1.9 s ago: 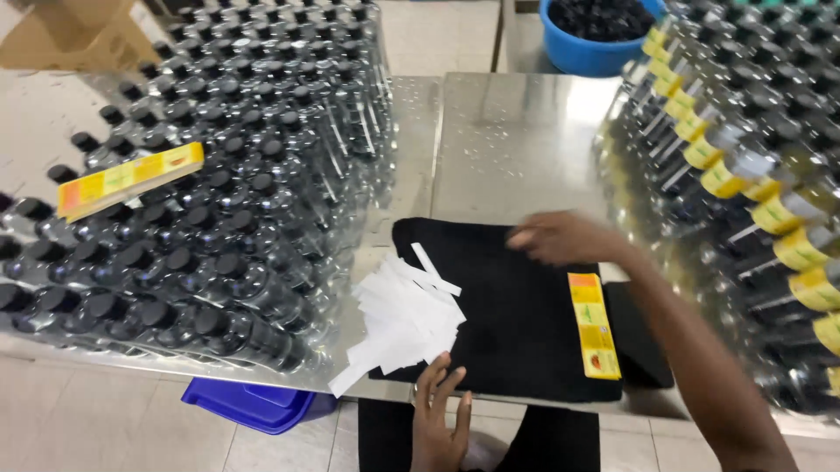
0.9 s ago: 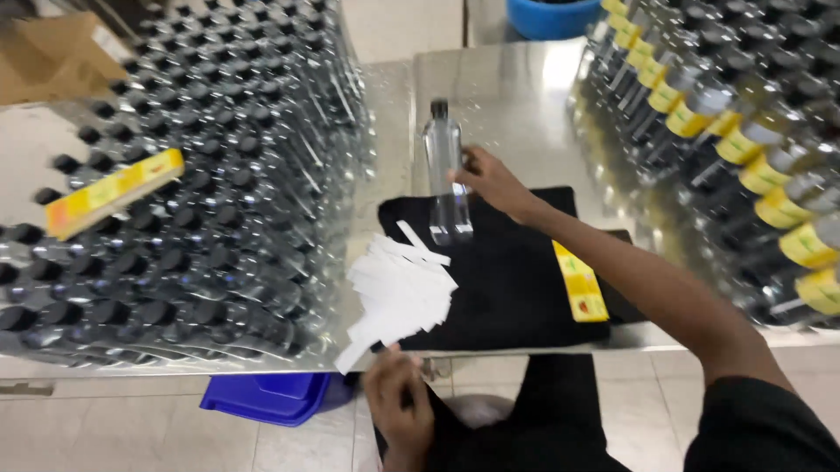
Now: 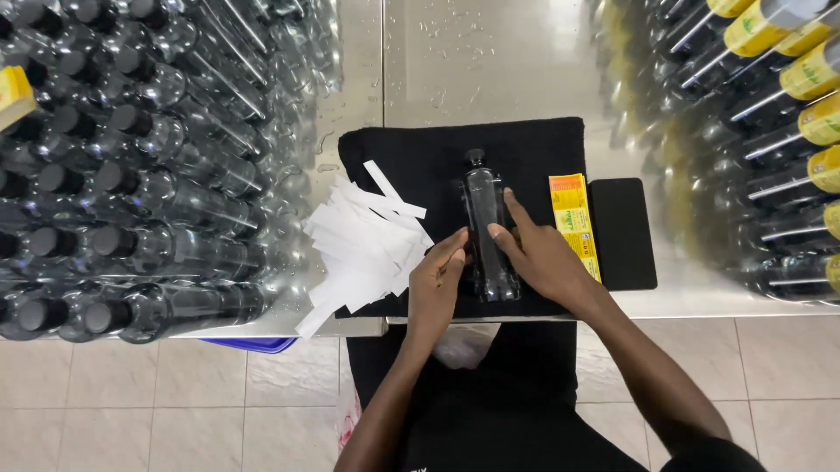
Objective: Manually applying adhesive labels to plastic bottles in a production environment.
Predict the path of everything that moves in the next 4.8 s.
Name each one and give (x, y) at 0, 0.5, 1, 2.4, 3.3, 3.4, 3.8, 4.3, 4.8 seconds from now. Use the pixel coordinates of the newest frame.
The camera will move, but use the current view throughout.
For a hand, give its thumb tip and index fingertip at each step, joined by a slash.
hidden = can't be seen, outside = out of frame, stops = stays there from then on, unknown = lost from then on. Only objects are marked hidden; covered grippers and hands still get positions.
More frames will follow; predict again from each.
yellow adhesive label: (574, 226) (574, 226) (574, 226) (581, 278) (580, 285) (556, 256) (590, 295) (643, 289) (616, 329)
white label backing paper: hidden hidden hidden (585, 278) (603, 287) (595, 278) (594, 326) (655, 317) (615, 345)
left hand: (460, 253)/(468, 228) (472, 256)/(477, 234) (468, 256)/(475, 237) (580, 264)/(578, 253) (590, 284)/(572, 265) (561, 264)/(543, 246) (630, 303)/(611, 272) (614, 362)/(623, 349) (673, 420)/(683, 386)
right hand: (493, 230)/(506, 201) (506, 242)/(516, 212) (555, 264)/(564, 244) (633, 289)/(659, 265) (667, 300)/(667, 309) (668, 319)/(670, 320) (801, 346)/(774, 318) (771, 363)/(756, 352) (668, 399)/(664, 379)

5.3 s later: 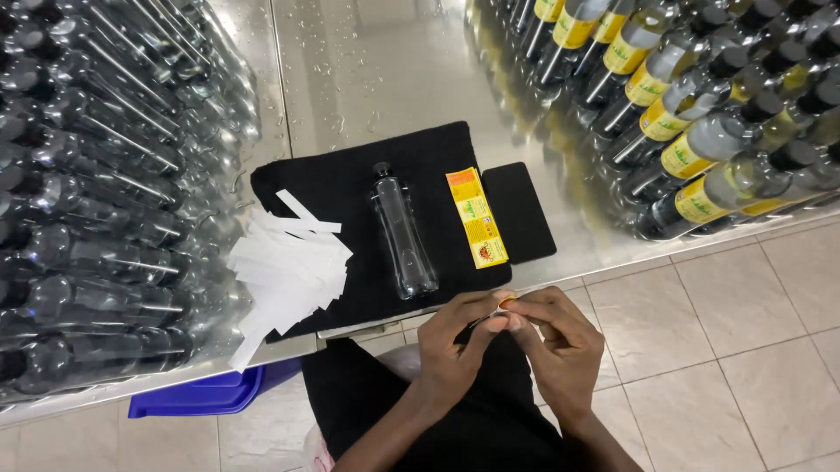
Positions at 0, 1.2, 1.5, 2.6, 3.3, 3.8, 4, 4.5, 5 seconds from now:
yellow adhesive label: (505, 305) (527, 244) (387, 286) (417, 267) (395, 212) (399, 208) stops
white label backing paper: (497, 313) (265, 277) (265, 277) (265, 277) (265, 277) hidden hidden hidden hidden
left hand: (503, 320)/(505, 304) (191, 247)/(164, 236) (360, 284)/(384, 262) (381, 270)/(380, 276) (360, 214)/(358, 213) (367, 213)/(362, 216) stops
right hand: (506, 318)/(506, 303) (564, 261)/(571, 256) (431, 326)/(413, 326) (451, 258)/(448, 257) (414, 202)/(418, 207) (420, 201)/(425, 206) stops

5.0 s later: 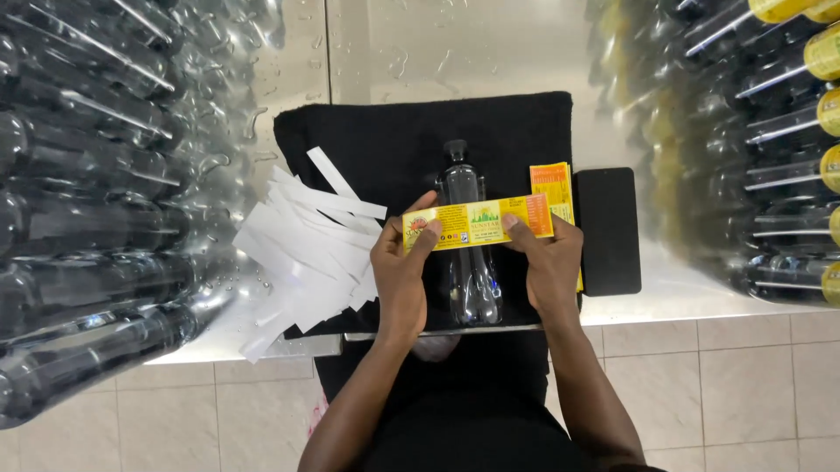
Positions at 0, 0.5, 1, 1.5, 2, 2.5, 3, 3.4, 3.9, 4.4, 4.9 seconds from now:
clear plastic bottle with black cap: (469, 240) (469, 240) (469, 240) (469, 240) (469, 240) (469, 240) (515, 262) (569, 273) (564, 346) (535, 402) (537, 326)
yellow adhesive label: (478, 223) (475, 221) (476, 223) (477, 223) (477, 223) (475, 222) (513, 271) (560, 294) (555, 384) (566, 456) (561, 352)
left hand: (442, 224)/(426, 231) (439, 224)/(420, 231) (441, 225)/(423, 231) (440, 225)/(424, 229) (441, 226)/(423, 232) (449, 224)/(438, 234) (497, 288)/(466, 286) (530, 380)/(463, 345) (536, 404)/(552, 379) outside/(542, 370) (598, 443)/(491, 268)
right hand: (501, 215)/(507, 216) (501, 214)/(505, 215) (504, 215)/(507, 214) (504, 217)/(508, 213) (503, 217)/(508, 214) (487, 221)/(497, 226) (522, 314)/(514, 269) (527, 333)/(533, 270) (508, 334)/(533, 295) (501, 387)/(573, 341) (516, 379)/(519, 325)

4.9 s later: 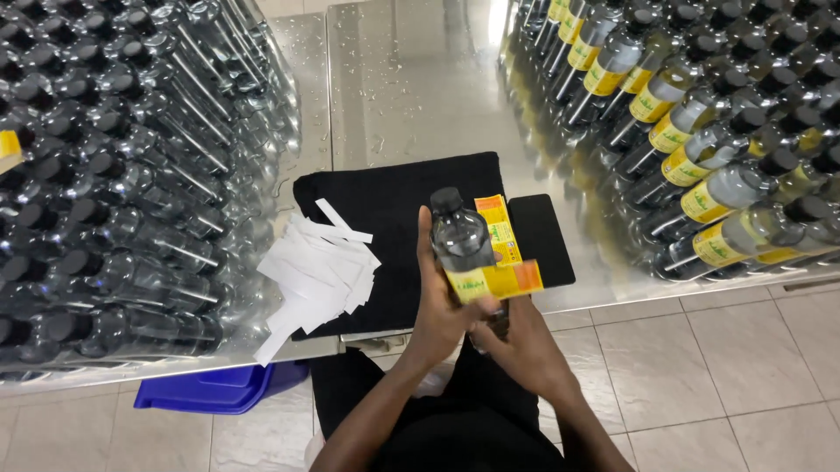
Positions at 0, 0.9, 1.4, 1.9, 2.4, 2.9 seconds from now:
clear plastic bottle with black cap: (470, 266) (469, 288) (470, 283) (463, 276) stops
yellow adhesive label: (488, 282) (476, 303) (473, 297) (466, 288) (467, 282) (465, 280)
left hand: (496, 300)/(424, 211) (509, 322)/(468, 253) (519, 313)/(493, 251) (515, 306)/(478, 249) (517, 291)/(488, 247) (507, 278)/(482, 245)
right hand: (469, 326)/(473, 295) (474, 349)/(484, 335) (461, 336)/(484, 308) (461, 329)/(493, 291) (466, 321)/(501, 290) (465, 321)/(507, 291)

